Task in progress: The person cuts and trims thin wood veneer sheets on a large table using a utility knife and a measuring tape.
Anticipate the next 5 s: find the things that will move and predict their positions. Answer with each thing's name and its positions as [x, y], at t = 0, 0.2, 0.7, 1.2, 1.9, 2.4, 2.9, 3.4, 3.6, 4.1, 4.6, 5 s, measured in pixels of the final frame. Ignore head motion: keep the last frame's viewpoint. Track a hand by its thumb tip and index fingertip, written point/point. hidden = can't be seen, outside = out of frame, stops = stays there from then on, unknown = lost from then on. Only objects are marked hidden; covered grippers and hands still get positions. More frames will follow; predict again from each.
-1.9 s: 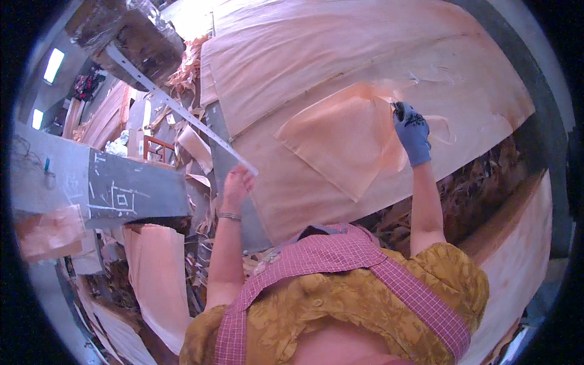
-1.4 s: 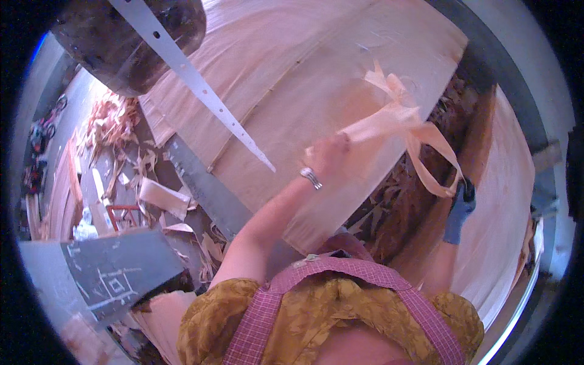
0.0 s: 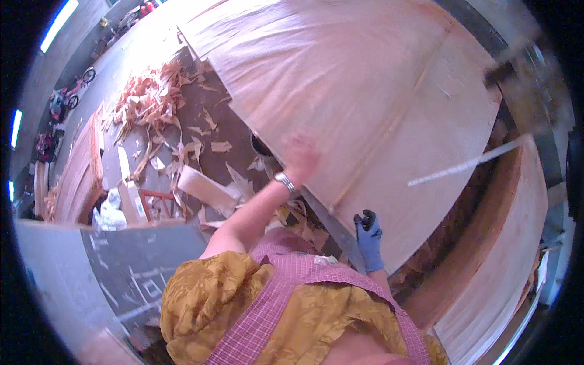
utility knife: [364, 220] [339, 200] [335, 197] [334, 196] [371, 242] [374, 254] [400, 235] [452, 283] [466, 318] [477, 363] outside outside
bamboo stick: [400, 119] [397, 94] [400, 94] [393, 128] [388, 236] [394, 254] hidden hidden hidden outside outside outside
large veneer sheet: [374, 105] [361, 102] [360, 90] [377, 118] [415, 121] [425, 129] [428, 138] [438, 156] [461, 184] [487, 244] [503, 275] [504, 275]
left hand: [317, 154]/[309, 135] [249, 107]/[232, 94] [251, 110]/[238, 97] [315, 109]/[311, 92] [431, 213]/[440, 194] [437, 241]/[443, 225] [422, 196]/[419, 196] [426, 236]/[424, 233] [428, 283]/[417, 282] [415, 278]/[413, 285] [455, 295]/[452, 299] [464, 305]/[460, 308]
right hand: [358, 219]/[367, 213] [333, 199]/[354, 189] [331, 201]/[352, 195] [328, 197]/[342, 200] [370, 239]/[380, 234] [374, 253]/[394, 251] [398, 230]/[400, 227] [452, 277]/[448, 274] [468, 311]/[463, 311] [483, 358]/[479, 360] outside outside

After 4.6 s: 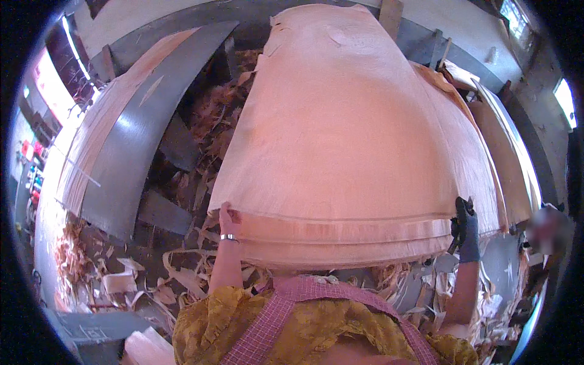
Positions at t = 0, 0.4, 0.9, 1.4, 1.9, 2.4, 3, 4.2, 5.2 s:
utility knife: [465, 212] [477, 199] [457, 203] [446, 225] [443, 222] [445, 226] [442, 232] [436, 242] [473, 267]
bamboo stick: [454, 246] [472, 227] hidden hidden hidden hidden hidden hidden [474, 177]
large veneer sheet: [338, 123] [347, 121] [345, 133] [341, 141] [333, 145] [334, 174] [335, 194] [345, 184] [345, 137]
left hand: [223, 199]/[227, 205] [257, 195]/[259, 202] [265, 198]/[268, 204] [272, 222]/[276, 228] [276, 227]/[279, 230] [258, 230]/[264, 236] [257, 233]/[258, 237] [286, 237]/[277, 231] [356, 237]/[347, 224]
right hand: [458, 198]/[458, 207] [473, 192]/[470, 195] [455, 199]/[453, 198] [441, 220]/[441, 218] [443, 221]/[444, 219] [444, 224]/[445, 219] [438, 231]/[440, 226] [437, 238]/[445, 232] [473, 264]/[472, 267]

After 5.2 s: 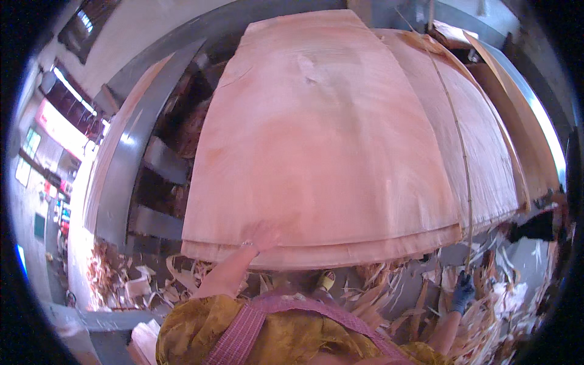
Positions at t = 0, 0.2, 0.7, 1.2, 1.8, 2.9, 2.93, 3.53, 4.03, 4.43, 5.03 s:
utility knife: [464, 278] [428, 281] [309, 270] [218, 249] [121, 224] [113, 235] [113, 236] [100, 220] [103, 220] [86, 209] [76, 198]
bamboo stick: [463, 151] [404, 144] [247, 161] [176, 166] [103, 191] [104, 190] [105, 189] [86, 197] [87, 194] [87, 195] [89, 230]
large veneer sheet: [114, 137] [114, 137] [114, 137] [114, 137] [114, 137] [114, 137] [114, 137] [114, 137] [101, 187] [86, 191] [77, 193]
left hand: [283, 240]/[278, 226] [284, 237]/[282, 225] [227, 273]/[225, 263] [176, 281]/[175, 274] [117, 240]/[123, 240] [96, 241]/[100, 242] [96, 241]/[99, 242] [88, 222]/[90, 227] [86, 222]/[88, 226] [86, 221]/[88, 225] [88, 229]/[90, 228]
right hand: [462, 275]/[463, 278] [415, 262]/[415, 264] [299, 266]/[308, 273] [212, 245]/[218, 254] [118, 226]/[122, 228] [113, 234]/[113, 229] [113, 235]/[113, 230] [99, 218]/[101, 215] [102, 220]/[103, 221] [85, 210]/[86, 207] [75, 200]/[77, 196]

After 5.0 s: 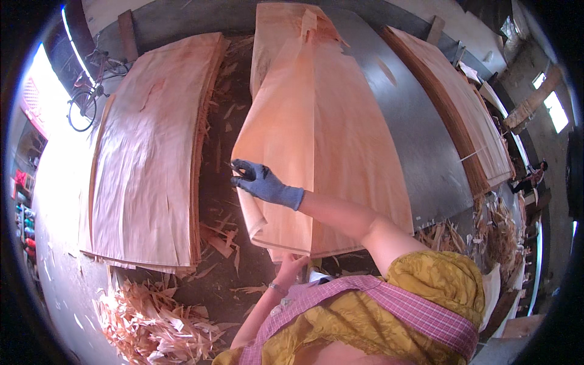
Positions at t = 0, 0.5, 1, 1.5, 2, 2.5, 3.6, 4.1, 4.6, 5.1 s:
utility knife: [237, 169] [271, 200] [310, 225] [449, 147] [454, 174] [464, 213] [435, 196] [432, 203] [453, 205] [441, 191]
bamboo stick: [308, 260] [303, 253] [305, 199] [457, 193] [454, 206] [467, 235] [438, 208] [433, 213] [454, 207] [441, 183]
large veneer sheet: [283, 146] [279, 144] [267, 149] [325, 137] [338, 144] [358, 148] [338, 125] [346, 119] [351, 124] [341, 121]
left hand: [309, 257]/[307, 253] [300, 250]/[301, 252] [291, 253]/[297, 257] [324, 261]/[337, 258] [294, 279]/[302, 273] [335, 287]/[337, 279] [309, 221]/[314, 227] [311, 218]/[316, 224] [306, 221]/[311, 225] [300, 220]/[306, 224]
right hand: [234, 180]/[233, 164] [264, 205]/[270, 206] [298, 230]/[302, 236] [443, 155]/[436, 151] [451, 180]/[443, 176] [457, 217]/[454, 213] [434, 193]/[429, 198] [430, 202]/[430, 204] [450, 201]/[446, 204] [438, 189]/[438, 191]

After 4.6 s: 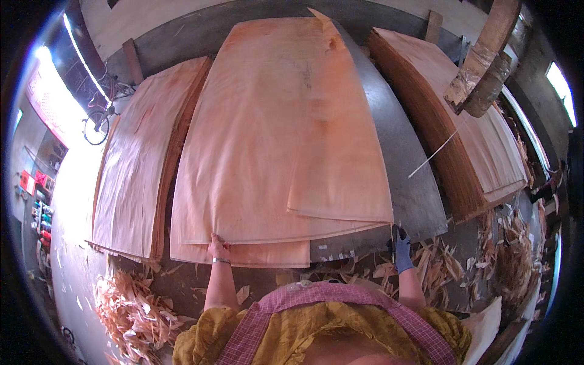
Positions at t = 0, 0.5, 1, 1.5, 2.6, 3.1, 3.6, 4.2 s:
utility knife: [401, 233] [391, 213] [385, 221] [430, 258] [406, 241] [380, 229] [399, 302] [410, 326]
bamboo stick: [393, 237] [386, 204] [379, 218] [423, 230] [370, 165] [339, 168] [320, 83] [320, 83]
large veneer sheet: [283, 137] [277, 135] [268, 139] [285, 142] [306, 136] [306, 159] [327, 138] [327, 138]
left hand: [211, 232]/[216, 236] [205, 230]/[210, 234] [190, 237]/[196, 244] [196, 236]/[202, 242] [229, 235]/[231, 241] [234, 239]/[239, 245] [321, 232]/[319, 237] [430, 223]/[429, 209]
right hand: [395, 227]/[391, 230] [383, 210]/[388, 213] [377, 217]/[380, 221] [426, 252]/[428, 257] [403, 240]/[406, 239] [375, 225]/[374, 221] [405, 301]/[398, 292] [405, 323]/[403, 324]

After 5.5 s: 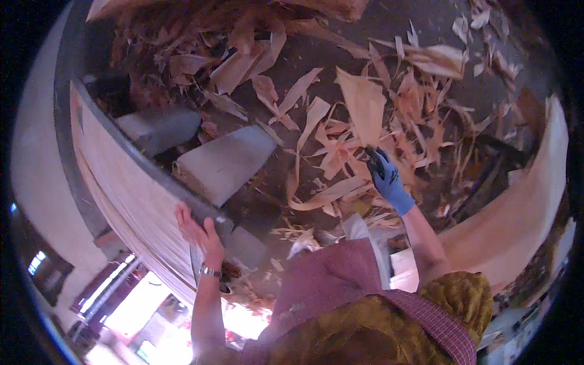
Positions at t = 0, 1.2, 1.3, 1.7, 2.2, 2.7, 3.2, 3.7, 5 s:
utility knife: [373, 157] [284, 47] [288, 51] [271, 61] [207, 39] [117, 25] hidden [75, 49] [63, 109]
long tapered veneer strip: [363, 108] [133, 236] [135, 227] [111, 177] [118, 180] [125, 184] [112, 187] stops
wide veneer scrap: hidden [229, 63] [229, 63] [229, 63] [223, 70] [82, 60] hidden [41, 83] [60, 120]
left hand: [209, 217]/[184, 205] [135, 272]/[138, 277] [138, 259]/[142, 268] [127, 173]/[129, 187] [133, 182]/[134, 191] [142, 180]/[140, 197] [54, 61]/[45, 89] unknown
right hand: [374, 165]/[372, 150] [284, 48]/[286, 50] [289, 51]/[293, 50] [274, 64]/[274, 63] [253, 64]/[250, 63] [118, 30]/[115, 35] unknown

